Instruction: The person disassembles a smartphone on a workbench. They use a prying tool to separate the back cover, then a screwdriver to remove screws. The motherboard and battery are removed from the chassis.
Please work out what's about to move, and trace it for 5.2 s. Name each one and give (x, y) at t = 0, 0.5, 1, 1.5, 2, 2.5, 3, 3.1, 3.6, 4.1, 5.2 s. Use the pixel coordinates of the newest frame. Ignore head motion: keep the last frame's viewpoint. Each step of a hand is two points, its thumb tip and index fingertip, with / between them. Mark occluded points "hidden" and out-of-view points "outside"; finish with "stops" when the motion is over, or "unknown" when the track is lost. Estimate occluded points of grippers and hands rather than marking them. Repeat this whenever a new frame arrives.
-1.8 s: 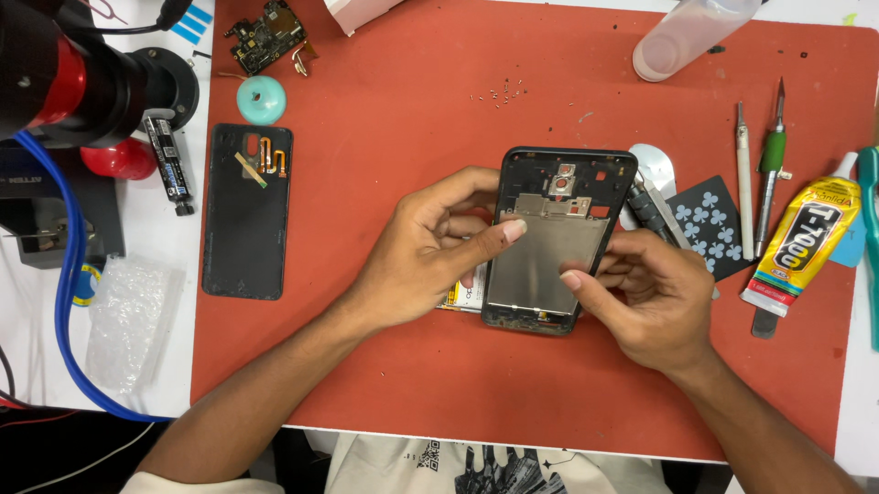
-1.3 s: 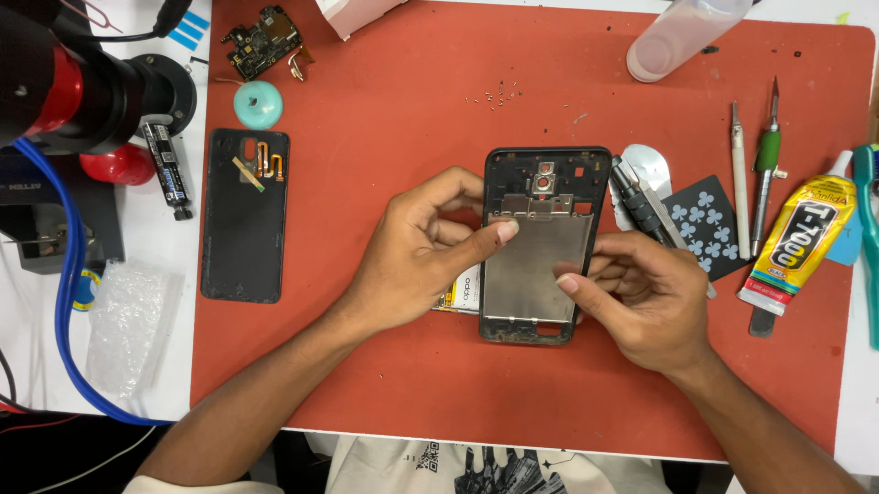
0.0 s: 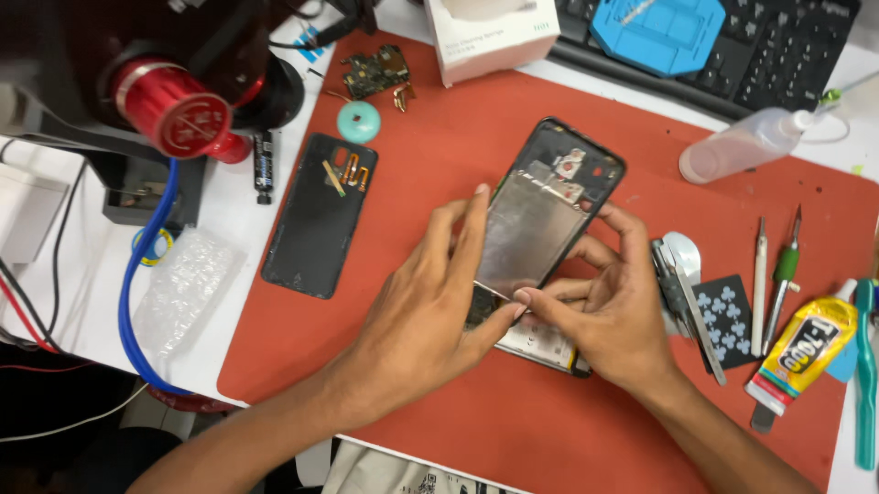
black phone midframe with metal plate: (538, 226) (381, 219) (333, 206) (345, 195) (376, 192) (407, 188) stops
opened Oppo phone with battery and green motherboard: (529, 336) (529, 336) (529, 336) (529, 336) (529, 336) (587, 304) (611, 305) (622, 303) (653, 267) (624, 271) (633, 273)
left hand: (522, 304)/(484, 188) (368, 311)/(347, 290) (326, 282)/(296, 251) (353, 275)/(317, 237) (434, 271)/(412, 231) (537, 343)/(540, 257) (556, 321)/(583, 251) (568, 306)/(605, 238) (641, 235)/(656, 194) (629, 223)/(642, 207) (628, 245)/(638, 212)
right hand: (523, 298)/(585, 211) (408, 223)/(419, 182) (357, 190)/(367, 140) (374, 176)/(382, 130) (505, 203)/(504, 174) (594, 366)/(610, 265) (627, 309)/(635, 269) (639, 304)/(636, 275) (663, 283)/(669, 250) (626, 283)/(642, 240) (653, 269)/(707, 222)

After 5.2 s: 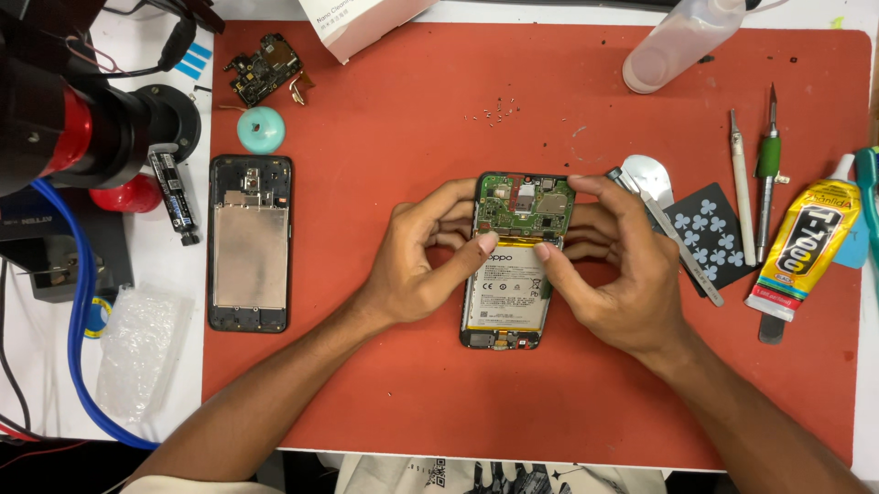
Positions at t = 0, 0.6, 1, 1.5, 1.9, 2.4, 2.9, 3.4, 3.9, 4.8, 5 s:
left hand: (494, 238)/(501, 195) (507, 248)/(489, 155) (511, 249)/(507, 185) (509, 249)/(507, 183) (510, 250)/(493, 156) (515, 250)/(501, 173) (502, 234)/(478, 181) (510, 239)/(485, 183) (506, 239)/(483, 182) stops
right hand: (539, 249)/(574, 183) (542, 253)/(579, 194) (540, 254)/(574, 188) (540, 254)/(576, 176) (552, 252)/(561, 196) (556, 253)/(558, 207) (548, 239)/(559, 232) (544, 253)/(548, 233) (539, 253)/(552, 221) (569, 252)/(581, 198) (568, 257)/(577, 201)

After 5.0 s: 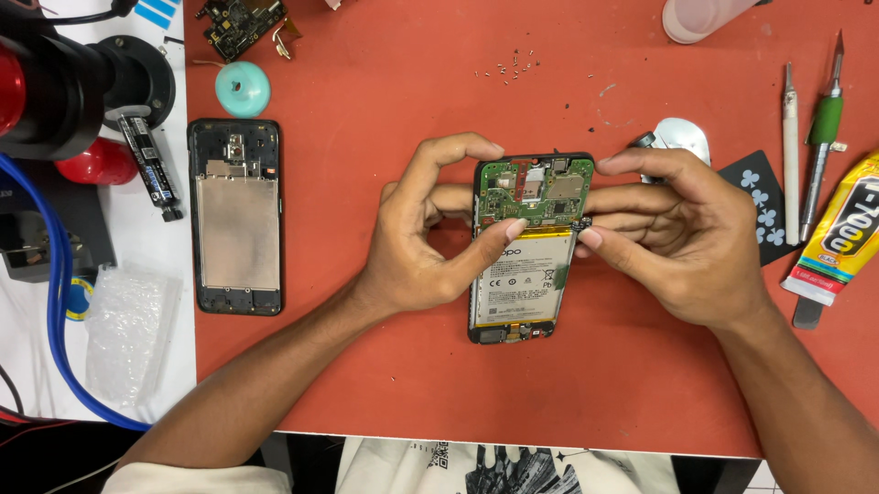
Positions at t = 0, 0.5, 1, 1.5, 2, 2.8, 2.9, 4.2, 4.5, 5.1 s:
right hand: (589, 237)/(602, 172) (590, 231)/(604, 168) (576, 246)/(591, 220) (576, 229)/(591, 229) stops

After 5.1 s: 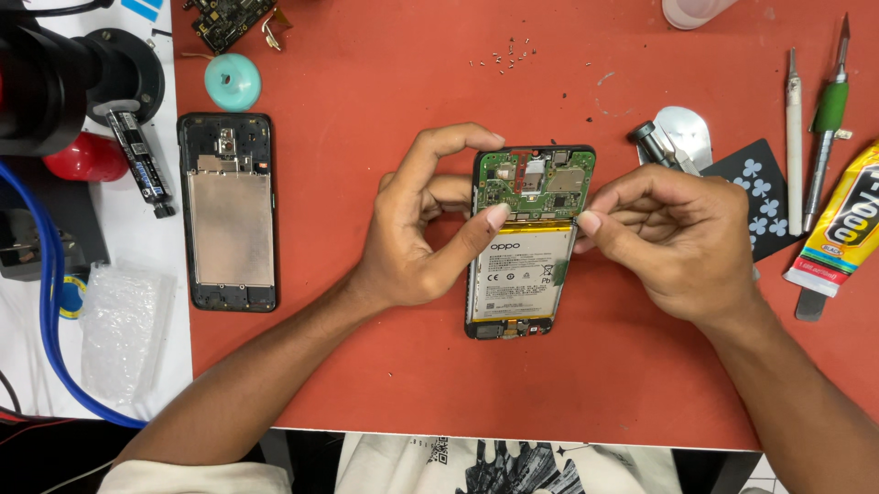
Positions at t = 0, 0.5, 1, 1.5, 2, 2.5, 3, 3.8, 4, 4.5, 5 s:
opened Oppo phone with battery and green motherboard: (523, 244) (529, 239) (516, 265) (517, 261) (533, 250) stops
left hand: (503, 211)/(491, 148) (507, 223)/(512, 132) (487, 309)/(488, 165) (482, 382)/(529, 185) (511, 366)/(546, 166) (510, 361)/(560, 170) (504, 333)/(535, 159) (523, 329)/(545, 164) (525, 331)/(545, 166) (524, 328)/(544, 179) (520, 325)/(540, 162)
right hand: (582, 218)/(593, 219) (572, 218)/(601, 149) (545, 249)/(556, 163) (584, 185)/(608, 201) (582, 181)/(578, 148) (592, 175)/(611, 186) (569, 212)/(571, 201) (564, 210)/(564, 192) (564, 211)/(565, 203) (572, 203)/(571, 199) (572, 209)/(570, 196)

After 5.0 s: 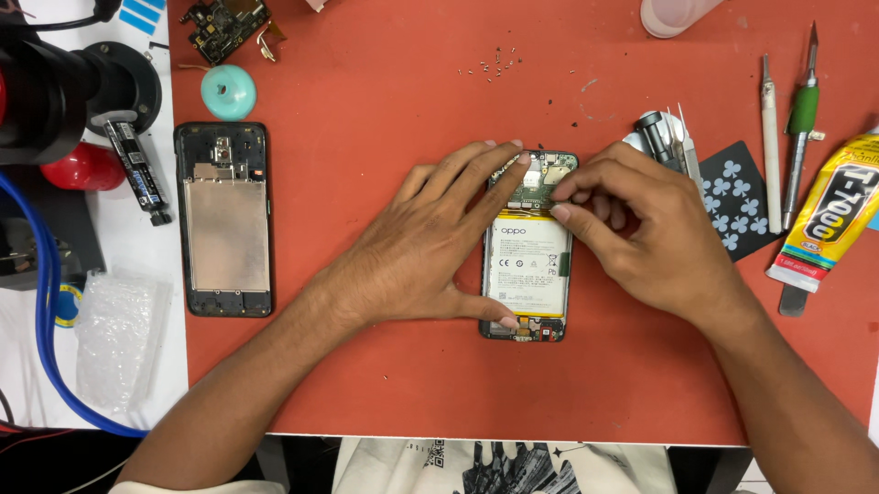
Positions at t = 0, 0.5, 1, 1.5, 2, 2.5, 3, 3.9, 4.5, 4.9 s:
left hand: (512, 324)/(526, 164) (507, 320)/(522, 165) (508, 323)/(523, 164) (510, 320)/(521, 175) (512, 233)/(510, 209) (513, 227)/(506, 207) (511, 225)/(510, 207) (514, 227)/(505, 201) (513, 280)/(520, 167) (508, 291)/(518, 184)
right hand: (559, 209)/(556, 196) (538, 211)/(532, 195) (542, 202)/(541, 200) (551, 196)/(554, 198) (538, 211)/(538, 194) (539, 210)/(538, 195) (537, 213)/(528, 192) (539, 214)/(530, 193) (513, 207)/(515, 204) (522, 203)/(518, 202)

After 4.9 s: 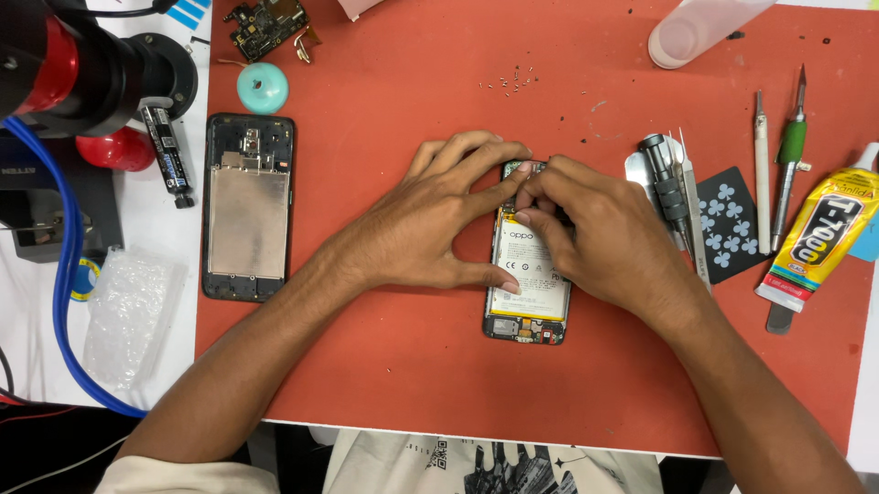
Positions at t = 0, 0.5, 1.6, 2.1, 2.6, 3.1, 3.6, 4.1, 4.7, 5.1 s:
left hand: (516, 291)/(531, 191) (510, 282)/(534, 182) (508, 276)/(532, 174) (510, 278)/(535, 173) (512, 275)/(531, 199) (512, 283)/(529, 220) (516, 265)/(541, 195) (521, 285)/(553, 214) (523, 245)/(537, 156) (518, 250)/(540, 156)
right hand: (532, 211)/(529, 209) (533, 206)/(532, 199) (539, 230)/(528, 214) (539, 233)/(550, 227) (551, 244)/(555, 212) (551, 253)/(552, 226) (561, 240)/(568, 195) (587, 194)/(579, 159) (541, 216)/(542, 188) (536, 212)/(540, 191)

